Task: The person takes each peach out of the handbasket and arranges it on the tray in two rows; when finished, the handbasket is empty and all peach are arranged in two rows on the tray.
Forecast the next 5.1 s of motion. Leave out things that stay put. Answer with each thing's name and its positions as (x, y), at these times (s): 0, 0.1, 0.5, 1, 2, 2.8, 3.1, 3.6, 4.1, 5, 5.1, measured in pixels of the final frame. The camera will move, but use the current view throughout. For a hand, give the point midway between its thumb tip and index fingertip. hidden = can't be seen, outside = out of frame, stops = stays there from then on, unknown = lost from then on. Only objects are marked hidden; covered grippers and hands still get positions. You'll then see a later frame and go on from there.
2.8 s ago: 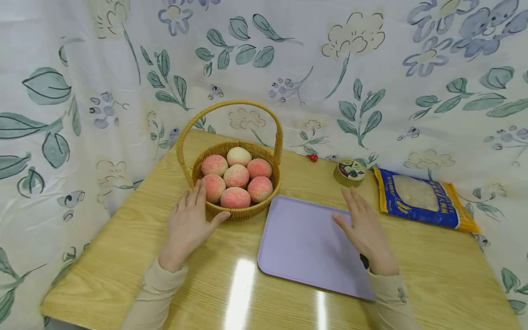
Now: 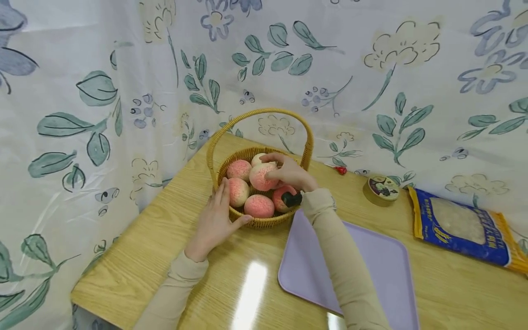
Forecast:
pink peach: (262, 177) (265, 177) (260, 182) (276, 179) (326, 219) (323, 214) stops
right hand: (257, 169) (261, 169) (255, 176) (270, 174) (320, 212) (322, 202) (319, 202) (313, 178) (274, 152) (243, 149) (240, 150)

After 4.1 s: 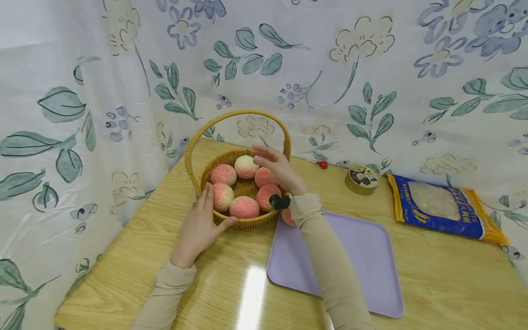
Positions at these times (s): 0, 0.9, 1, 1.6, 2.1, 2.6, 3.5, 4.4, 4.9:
pink peach: (224, 175) (224, 175) (224, 175) (220, 175) (219, 171) (244, 165) (321, 178) (330, 208) (329, 213)
right hand: (249, 153) (220, 152) (217, 154) (212, 170) (207, 166) (233, 162) (312, 175) (325, 201) (323, 204)

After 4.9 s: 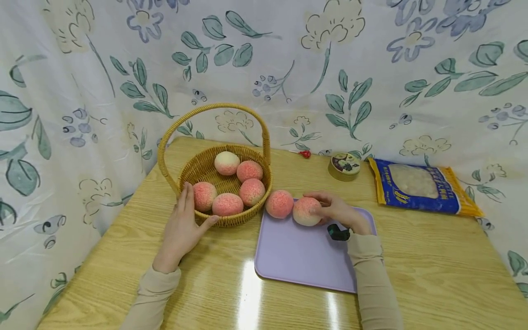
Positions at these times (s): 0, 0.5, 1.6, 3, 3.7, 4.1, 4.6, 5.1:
pink peach: (307, 211) (307, 223) (306, 209) stops
pink peach: (204, 196) (204, 196) (204, 196) (202, 195) (225, 170) (260, 171) (314, 178) (338, 204)
right hand: (302, 202) (299, 215) (255, 165) (186, 193) (218, 164) (255, 163) (310, 170) (333, 195)

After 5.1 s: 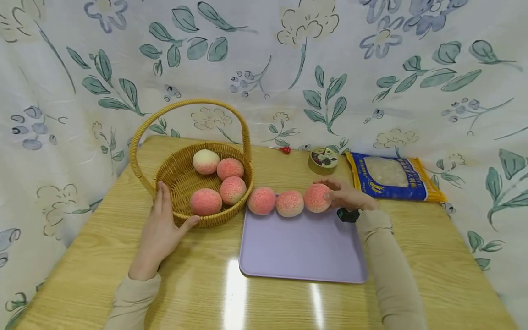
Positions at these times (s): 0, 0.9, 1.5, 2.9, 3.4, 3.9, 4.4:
pink and cream peach: (205, 161) (205, 161) (205, 161) (196, 165) (188, 166) (200, 160) (230, 168)
right hand: (313, 189) (315, 184) (258, 156) (184, 163) (174, 164) (188, 153) (221, 160)

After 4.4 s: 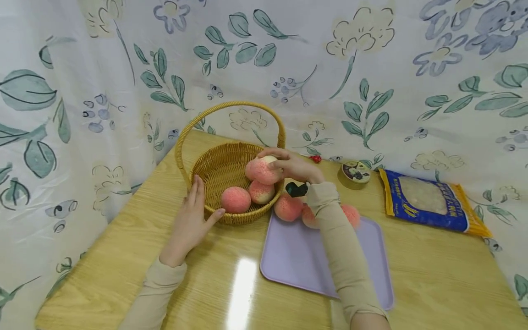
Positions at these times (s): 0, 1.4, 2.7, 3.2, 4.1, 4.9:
pink and cream peach: (266, 171) (388, 218) (376, 225) stops
pink peach: (236, 200) (236, 200) (236, 200) (236, 200) (226, 200) (250, 181)
right hand: (258, 162) (376, 207) (357, 176) (264, 163) (211, 200) (237, 177)

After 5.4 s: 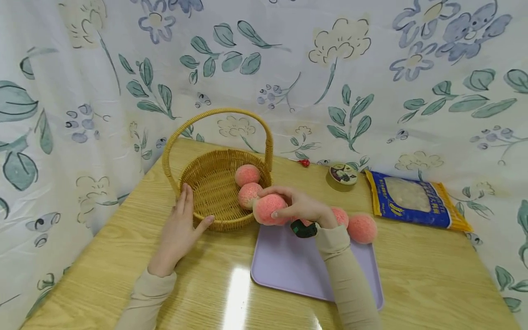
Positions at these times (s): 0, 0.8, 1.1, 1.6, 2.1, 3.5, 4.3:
pink peach: (270, 210) (275, 232) (273, 236) (270, 231) stops
pink peach: (248, 175) (248, 175) (248, 175) (248, 175) (248, 175) (221, 182) (213, 178)
right hand: (258, 207) (265, 235) (261, 240) (269, 221) (263, 180) (213, 176) (203, 172)

